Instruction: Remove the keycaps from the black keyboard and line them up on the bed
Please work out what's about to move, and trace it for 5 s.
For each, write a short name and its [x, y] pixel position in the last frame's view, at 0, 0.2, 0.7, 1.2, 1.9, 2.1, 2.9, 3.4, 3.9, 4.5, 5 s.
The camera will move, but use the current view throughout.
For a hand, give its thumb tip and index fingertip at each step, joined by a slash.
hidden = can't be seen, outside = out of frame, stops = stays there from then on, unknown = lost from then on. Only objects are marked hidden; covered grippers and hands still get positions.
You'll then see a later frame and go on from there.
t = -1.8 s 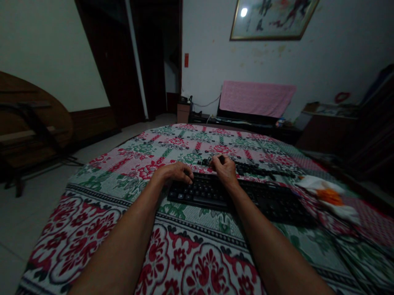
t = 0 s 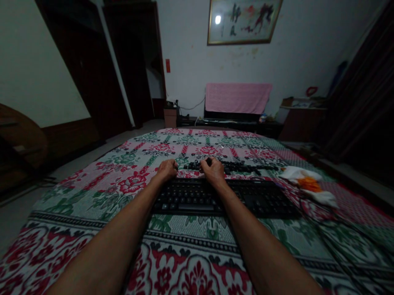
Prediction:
small metal pry tool with black handle: [209, 161] [210, 161] [209, 162] [209, 162] [209, 162] [209, 162] [213, 160] [211, 161] [218, 163] [219, 169] [223, 167]
right hand: [202, 160]/[202, 164] [203, 159]/[202, 164] [202, 159]/[202, 163] [202, 160]/[202, 163] [202, 161]/[202, 164] [202, 161]/[202, 164] [205, 159]/[205, 163] [205, 160]/[204, 164] [211, 162]/[210, 164] [214, 168]/[211, 170] [218, 165]/[215, 166]

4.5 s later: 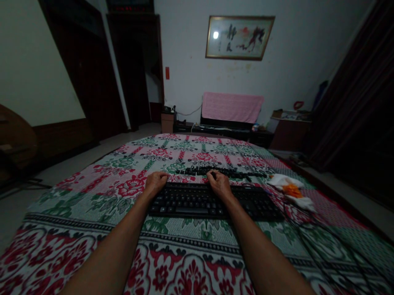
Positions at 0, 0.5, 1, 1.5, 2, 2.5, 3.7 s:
small metal pry tool with black handle: [214, 175] [217, 173] [214, 173] [194, 169] [175, 165] [165, 165] [164, 167]
left hand: [166, 177]/[168, 176] [166, 177]/[168, 176] [167, 177]/[169, 176] [180, 171]/[180, 174] [173, 172]/[177, 171] [160, 174]/[163, 175] [160, 174]/[162, 175]
right hand: [209, 174]/[206, 175] [212, 171]/[210, 172] [210, 173]/[207, 174] [207, 174]/[200, 169] [202, 167]/[194, 156] [200, 174]/[197, 170] [200, 172]/[198, 173]

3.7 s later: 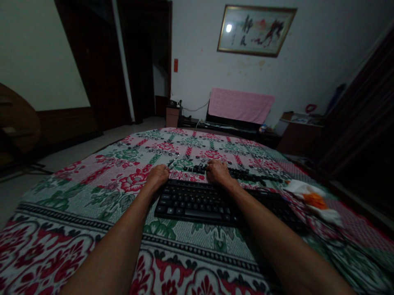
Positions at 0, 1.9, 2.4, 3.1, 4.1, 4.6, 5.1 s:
small metal pry tool with black handle: [171, 163] [181, 160] [171, 162] [175, 159] stops
left hand: [166, 170]/[169, 172] [180, 168]/[181, 168] [173, 171]/[173, 169] [178, 169]/[179, 166] [174, 166]/[175, 167] stops
right hand: [210, 172]/[208, 172] [210, 172]/[208, 171] [186, 168]/[185, 168] [185, 167]/[180, 163] [214, 179]/[210, 181] [213, 179]/[209, 179] [211, 172]/[207, 171]

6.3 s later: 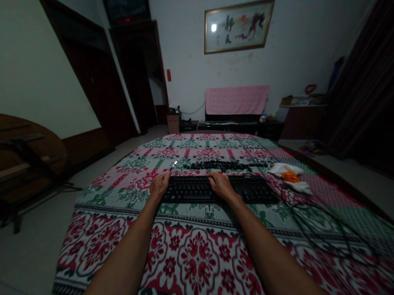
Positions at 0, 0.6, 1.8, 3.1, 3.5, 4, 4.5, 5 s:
small metal pry tool with black handle: [173, 166] [172, 168] hidden [194, 174] [194, 174] [194, 174] [194, 174] [198, 173]
left hand: [169, 173]/[168, 181] [169, 175]/[169, 179] [193, 186]/[194, 183] [183, 168]/[185, 164] [184, 168]/[185, 165] [182, 169]/[184, 167] [183, 173]/[184, 174] [185, 167]/[185, 169]
right hand: [210, 179]/[206, 177] [210, 181]/[207, 181] [199, 183]/[194, 178] [216, 175]/[211, 174] [215, 176]/[210, 175] [214, 175]/[210, 175] [213, 175]/[209, 175] [211, 174]/[207, 173]

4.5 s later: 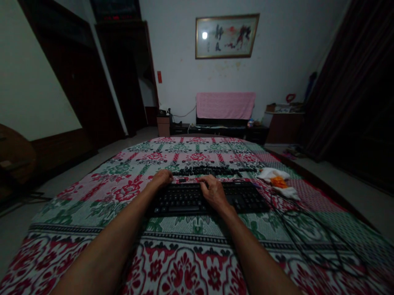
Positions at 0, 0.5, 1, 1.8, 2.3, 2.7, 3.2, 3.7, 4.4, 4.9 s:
small metal pry tool with black handle: [182, 180] [186, 180] [192, 179] [197, 176] [199, 179] [207, 176] [203, 178] [175, 180] [172, 181] [169, 181]
left hand: [171, 180]/[172, 181] [172, 174]/[172, 176] [180, 187]/[181, 190] [187, 189]/[187, 195] [187, 185]/[189, 197] [158, 179]/[159, 184] [157, 183]/[160, 181] stops
right hand: [203, 183]/[198, 182] [200, 182]/[195, 181] [194, 182]/[192, 178] [198, 180]/[199, 176] [203, 182]/[197, 179] [199, 179]/[200, 173] [193, 181]/[194, 180] [166, 186]/[166, 182] [163, 187]/[160, 185] [159, 186]/[157, 188]

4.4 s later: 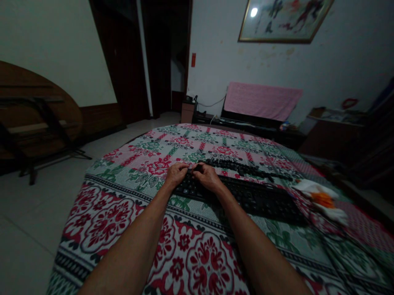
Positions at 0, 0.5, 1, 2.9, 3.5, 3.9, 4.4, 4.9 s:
small metal pry tool with black handle: [198, 168] [195, 167] [194, 167] [210, 164] [229, 169] [232, 170] [229, 170] [228, 171]
black keycap: hidden hidden hidden [198, 170] [193, 166] [197, 160] stops
left hand: [185, 169]/[189, 167] [187, 168]/[190, 166] [186, 169]/[189, 166] [195, 172]/[200, 169] [191, 166]/[194, 165] [193, 162]/[197, 159] [192, 161]/[195, 161] [193, 160]/[198, 158]
right hand: [194, 172]/[191, 169] [190, 169]/[187, 171] [189, 167]/[189, 171] [205, 161]/[201, 166] [224, 165]/[219, 167] [227, 166]/[222, 169] [225, 166]/[221, 170] [224, 167]/[219, 171]

